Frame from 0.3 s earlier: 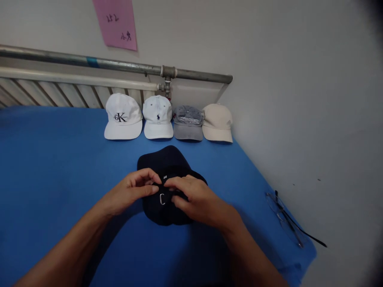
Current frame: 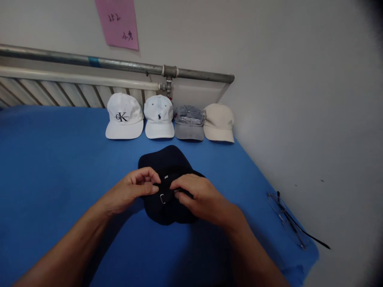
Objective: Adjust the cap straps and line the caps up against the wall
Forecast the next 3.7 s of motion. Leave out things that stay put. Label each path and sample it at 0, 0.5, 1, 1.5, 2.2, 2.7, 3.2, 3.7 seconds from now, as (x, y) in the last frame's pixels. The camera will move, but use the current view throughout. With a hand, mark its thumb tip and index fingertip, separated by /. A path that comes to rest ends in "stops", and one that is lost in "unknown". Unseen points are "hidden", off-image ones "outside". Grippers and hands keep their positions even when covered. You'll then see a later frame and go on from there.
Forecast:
navy baseball cap: (169, 184) (167, 185) (170, 183) (170, 187) (168, 191) (170, 192) (172, 193) (165, 204)
left hand: (160, 188)/(158, 184) (159, 189)/(158, 186) (165, 197)/(168, 191) (166, 209)/(164, 211) (168, 216)/(159, 220) (168, 209)/(163, 215) (161, 203)/(156, 209) (117, 205)/(132, 179)
right hand: (178, 192)/(169, 192) (178, 193)/(170, 192) (184, 189)/(175, 187) (184, 200)/(174, 195) (190, 198)/(184, 196) (190, 195)/(184, 193) (192, 185)/(190, 181) (202, 170)/(196, 170)

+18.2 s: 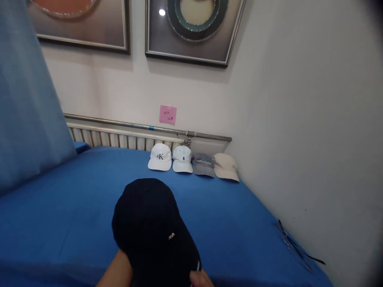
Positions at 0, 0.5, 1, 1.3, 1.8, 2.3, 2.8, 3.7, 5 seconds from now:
navy baseball cap: hidden (159, 236) (165, 226) (179, 213) (182, 214) (183, 218) stops

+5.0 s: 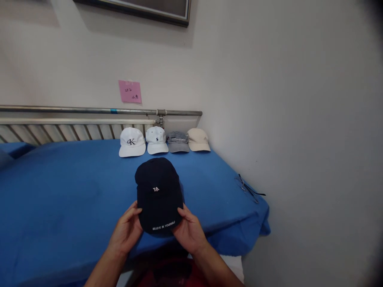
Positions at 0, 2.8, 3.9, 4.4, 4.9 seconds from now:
left hand: (144, 208)/(141, 198) (101, 229)/(101, 225) stops

